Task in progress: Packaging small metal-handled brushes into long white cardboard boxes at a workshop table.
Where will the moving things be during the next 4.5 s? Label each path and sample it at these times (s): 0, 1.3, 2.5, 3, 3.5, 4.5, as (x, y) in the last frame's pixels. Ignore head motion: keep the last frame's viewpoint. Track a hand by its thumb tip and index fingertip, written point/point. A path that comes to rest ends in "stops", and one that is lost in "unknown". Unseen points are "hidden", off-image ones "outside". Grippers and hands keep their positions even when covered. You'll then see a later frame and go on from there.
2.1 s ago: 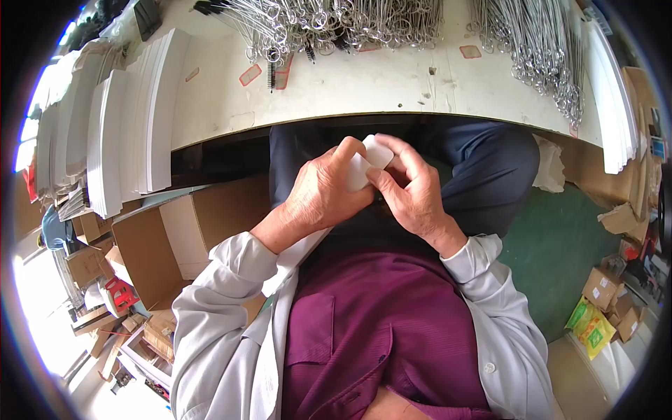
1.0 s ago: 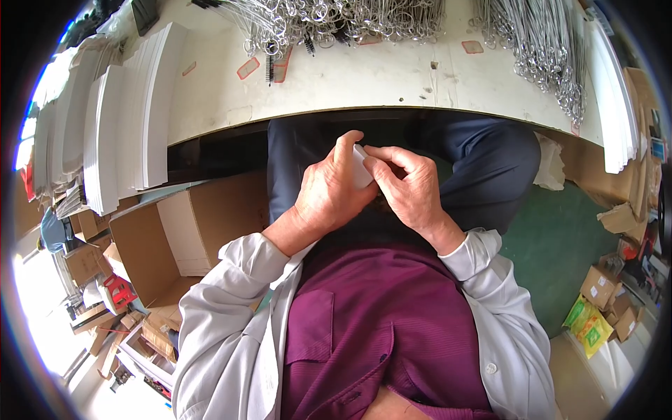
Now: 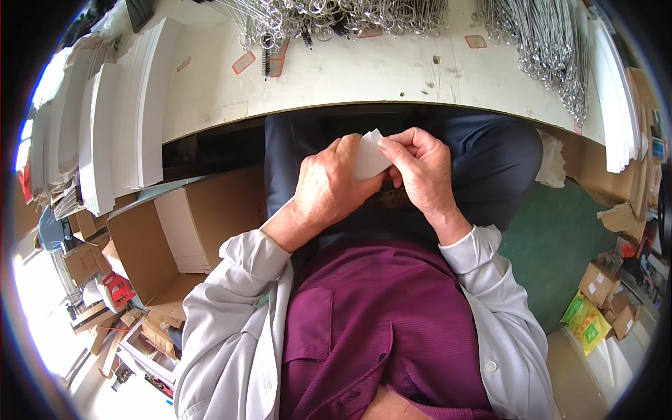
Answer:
left hand: (380, 174)/(360, 143) (372, 178)/(359, 148) (374, 172)/(357, 150) (366, 175)/(352, 151) stops
right hand: (382, 140)/(383, 146) (380, 144)/(385, 156) (367, 162)/(373, 133) (362, 170)/(368, 136) (360, 171)/(365, 139) (361, 170)/(358, 139)

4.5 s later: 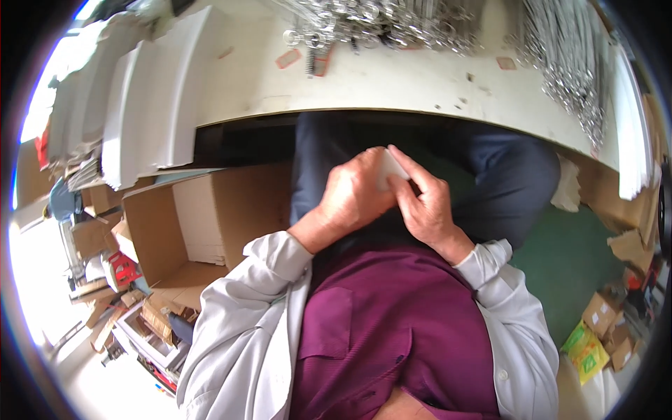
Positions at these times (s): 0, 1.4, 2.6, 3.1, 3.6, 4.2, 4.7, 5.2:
long white cardboard box: hidden (212, 81) (230, 80) stops
left hand: (396, 182)/(383, 156) (222, 64)/(207, 63) (319, 12)/(319, 1) (330, 9)/(315, 4) (313, 20)/(320, 13) (315, 39)/(317, 32) (312, 14)/(305, 24) outside
right hand: (393, 176)/(393, 146) (446, 89)/(445, 83) stops

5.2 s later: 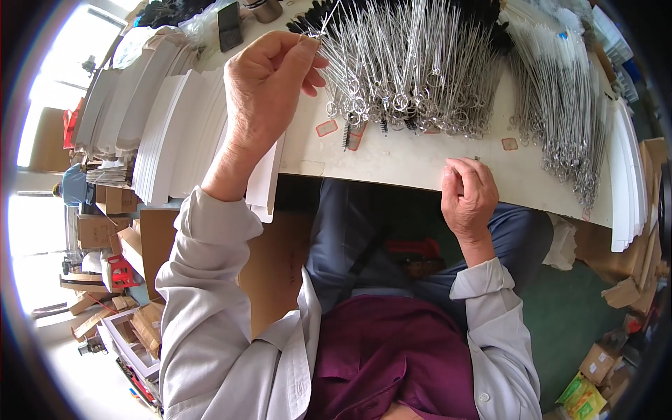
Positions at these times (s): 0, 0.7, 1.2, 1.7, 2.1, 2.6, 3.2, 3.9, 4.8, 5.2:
bunch of black-bristled wire brushes: (330, 18) (354, 96) (350, 117) (514, 130) (565, 166) (558, 157) (567, 167) (565, 163) (558, 120) (558, 114)
bunch of white-bristled wire brushes: hidden hidden hidden hidden hidden (524, 100) (536, 105) (545, 94) (580, 80) (564, 36)
left hand: (313, 47)/(321, 51) (387, 180)/(384, 176) (404, 241)/(403, 236) (428, 245)/(441, 224) (447, 195)/(453, 181) (516, 143)/(502, 135) (536, 151)/(531, 144) (542, 138)/(540, 134) (567, 41)/(561, 48) unknown
right hand: (452, 169)/(452, 162) (398, 109)/(370, 133) (369, 140)/(348, 152) (507, 148)/(489, 144) (558, 171)/(542, 166) (550, 170)/(536, 166) (553, 176)/(541, 170) (552, 175)/(537, 169) (557, 111)/(543, 108) (555, 110)/(541, 107)

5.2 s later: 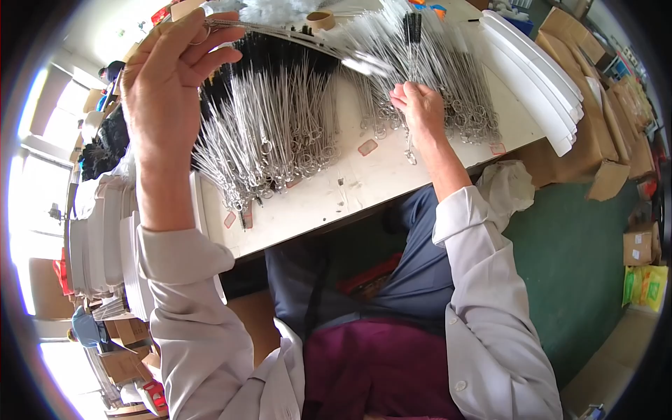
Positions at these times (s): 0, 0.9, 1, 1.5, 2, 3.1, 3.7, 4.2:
long white cardboard box: (197, 210) (197, 210) (197, 210) (197, 210) (197, 210) (200, 242) (168, 254) (181, 242)
bunch of black-bristled wire brushes: (412, 82) (313, 184) (312, 190) (311, 203) (306, 213) (313, 222) (297, 244) (299, 250)
bunch of white-bristled wire brushes: (299, 40) (301, 208) (305, 214) (304, 214) (302, 214) (311, 227) (295, 247) (298, 255)
left hand: (181, 24)/(198, 26) (227, 137)/(235, 148) (235, 144)/(238, 156) (239, 161)/(240, 166) (244, 171)/(243, 177) (221, 265)/(203, 260) (193, 246)/(196, 229) (189, 228)/(209, 229)
right hand: (405, 82)/(393, 88) (334, 205)/(327, 224) (334, 214)/(327, 231) (331, 224)/(324, 240) (329, 229)/(329, 243) (327, 236)/(332, 254) (318, 259)/(328, 276) (320, 267)/(332, 282)

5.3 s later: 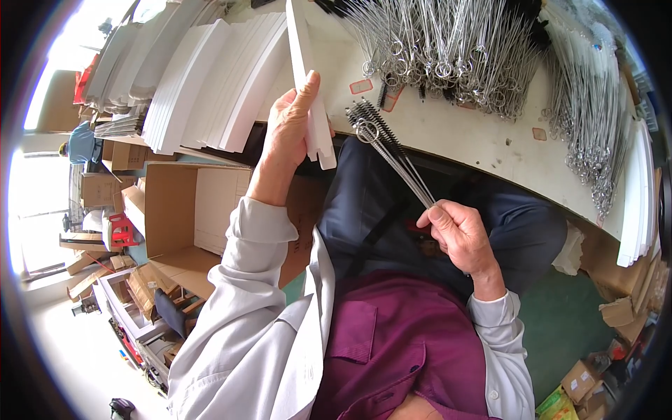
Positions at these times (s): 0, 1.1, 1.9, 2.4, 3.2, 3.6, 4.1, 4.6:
long white cardboard box: (308, 84) (271, 82) (317, 100) (304, 101) (391, 113) (371, 173) (425, 216) (424, 209)
bunch of black-bristled wire brushes: (412, 178) (384, 195) (395, 182) (397, 175) (434, 198) (452, 209) (444, 205) (442, 201)
bunch of white-bristled wire brushes: (407, 181) (381, 199) (393, 185) (402, 186) hidden hidden (441, 210) (439, 204)
left hand: (318, 76)/(323, 95) (284, 72)/(305, 68) (344, 96)/(361, 104) (322, 88)/(340, 94) (421, 175)/(419, 179) (410, 223)/(428, 178) (403, 231)/(411, 199) (406, 222)/(402, 198)
right hand: (430, 207)/(423, 228) (410, 222)/(408, 243) (400, 189)/(398, 213) (422, 207)/(423, 210) (442, 179)/(439, 186) (427, 211)/(434, 214) (444, 191)/(447, 189) (453, 182)/(448, 184)

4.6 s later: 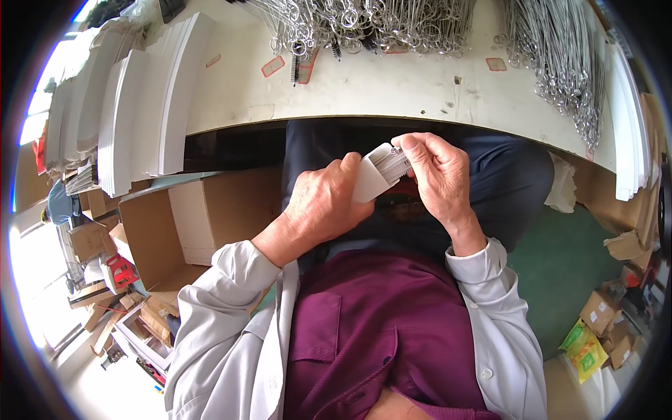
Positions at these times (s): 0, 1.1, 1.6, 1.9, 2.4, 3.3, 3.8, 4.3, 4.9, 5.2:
bunch of black-bristled wire brushes: (394, 164) (376, 157) (389, 155) (389, 154) (389, 154) (395, 167) hidden hidden (387, 163) hidden
left hand: (364, 193)/(352, 170) (377, 200)/(356, 177) (378, 202)/(356, 177) (379, 200)/(357, 176) (378, 199)/(357, 174) (374, 207)/(363, 176) (377, 204)/(362, 178) (374, 204)/(357, 177) (374, 202)/(358, 172) (380, 197)/(362, 167)
right hand: (401, 140)/(398, 143) (383, 156)/(384, 147) (381, 156)/(383, 144) (382, 156)/(385, 142) (381, 155)/(386, 144) (400, 146)/(403, 149) (381, 161)/(386, 161) (378, 163)/(379, 162) (383, 167)/(381, 155) (384, 173)/(373, 168)

